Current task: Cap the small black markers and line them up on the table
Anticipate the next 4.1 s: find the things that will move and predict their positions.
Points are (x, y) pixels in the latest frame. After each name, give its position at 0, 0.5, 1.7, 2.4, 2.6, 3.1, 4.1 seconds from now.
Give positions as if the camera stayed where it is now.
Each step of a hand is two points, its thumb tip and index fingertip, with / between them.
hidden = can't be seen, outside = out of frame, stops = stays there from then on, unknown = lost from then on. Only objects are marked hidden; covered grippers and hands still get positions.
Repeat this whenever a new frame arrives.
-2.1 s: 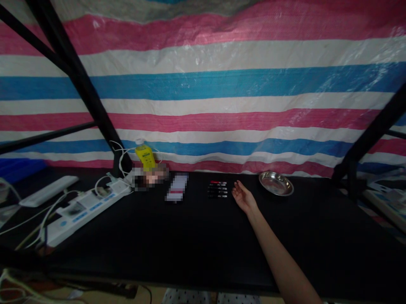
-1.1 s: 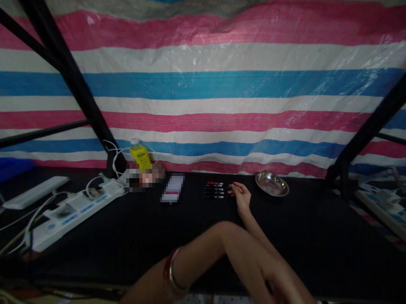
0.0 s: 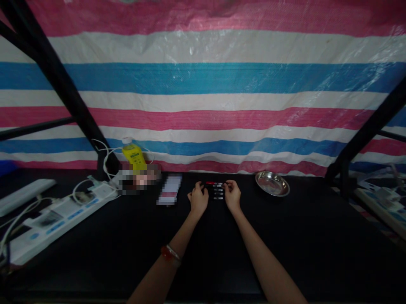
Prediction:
left hand: (205, 189)/(203, 182) (207, 189)/(209, 183) (215, 192)/(216, 186) (212, 191)/(213, 191) (210, 189)/(211, 188) (202, 188)/(206, 184) (202, 184)/(205, 187)

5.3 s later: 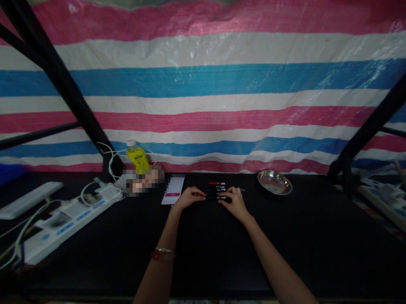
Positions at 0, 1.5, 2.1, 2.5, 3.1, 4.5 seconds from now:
left hand: (205, 199)/(206, 196) (218, 194)/(219, 192) (210, 196)/(210, 196) (207, 198)/(207, 198) (208, 192)/(203, 195) (224, 196)/(226, 196)
right hand: (220, 201)/(218, 195) (230, 188)/(229, 185) (227, 189)/(227, 187) (224, 196)/(224, 194) (240, 187)/(244, 182) (236, 191)/(234, 192)

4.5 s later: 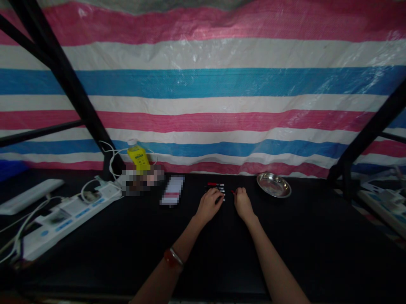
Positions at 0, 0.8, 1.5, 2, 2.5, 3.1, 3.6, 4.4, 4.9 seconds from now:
small red marker cap: (234, 193) (236, 190) (237, 188) (246, 187) (247, 186) (242, 189) stops
left hand: (223, 197)/(225, 197) (223, 198)/(225, 197) (223, 199)/(225, 198) (239, 204)/(243, 199) (238, 207)/(245, 208) (233, 204)/(244, 198) (237, 206)/(243, 204) (203, 214)/(200, 208) (197, 215)/(201, 209)
right hand: (236, 193)/(233, 193) (239, 195)/(237, 194) (238, 190)/(238, 190) (251, 187)/(254, 179) (252, 187)/(254, 183) (246, 187)/(249, 186) (244, 188)/(246, 186) (247, 186)/(250, 185) (246, 185)/(249, 184)

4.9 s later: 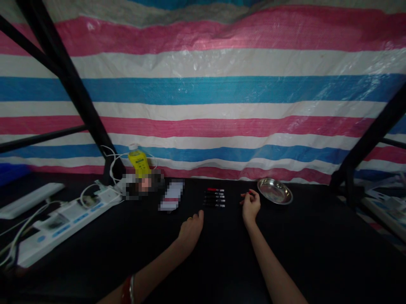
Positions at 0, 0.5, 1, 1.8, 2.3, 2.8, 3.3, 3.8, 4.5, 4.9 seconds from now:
small red marker: (216, 190) (216, 190) (216, 190) (216, 190) (216, 190) (216, 190) (216, 190) (216, 190) (217, 190) (223, 184)
small red marker cap: (243, 195) (240, 189) (237, 188) (236, 190) (235, 189) (235, 190) (232, 189) (235, 189) (229, 190) (233, 185)
left hand: (197, 222)/(201, 216) (226, 186)/(227, 188) (237, 196)/(242, 194) (236, 195)/(240, 195) (235, 194)/(239, 196) (234, 195)/(238, 194) (232, 194)/(232, 188) (208, 188)/(207, 184) (210, 191)/(210, 187) (215, 190)/(218, 183)
right hand: (247, 191)/(250, 190) (244, 186)/(247, 185) (237, 189)/(238, 186) (237, 188)/(237, 186) (236, 189)/(237, 187) (235, 190)/(235, 187) (233, 192)/(232, 185) (235, 187)/(239, 185) (227, 191)/(229, 187) (234, 185)/(239, 183)

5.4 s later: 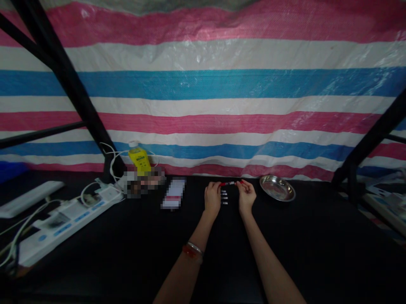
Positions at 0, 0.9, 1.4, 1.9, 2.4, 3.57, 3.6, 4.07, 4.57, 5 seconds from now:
small red marker: (227, 183) (230, 183) (230, 184) (230, 185) (228, 184) (221, 184) (221, 183) (222, 185) (220, 187) (221, 188)
left hand: (219, 187)/(222, 183) (222, 187)/(225, 183) (224, 188)/(226, 184) (223, 188)/(226, 185) (225, 188)/(227, 184) (212, 185)/(215, 179) (212, 185)/(216, 179) (220, 187)/(223, 182) (216, 188)/(219, 185) (218, 189)/(221, 187)
right hand: (239, 182)/(242, 181) (241, 182)/(244, 182) (242, 182)/(244, 182) (240, 182)/(242, 181) (232, 185)/(234, 179) (230, 185)/(231, 184) (230, 185)/(231, 184) (228, 186)/(228, 185) stops

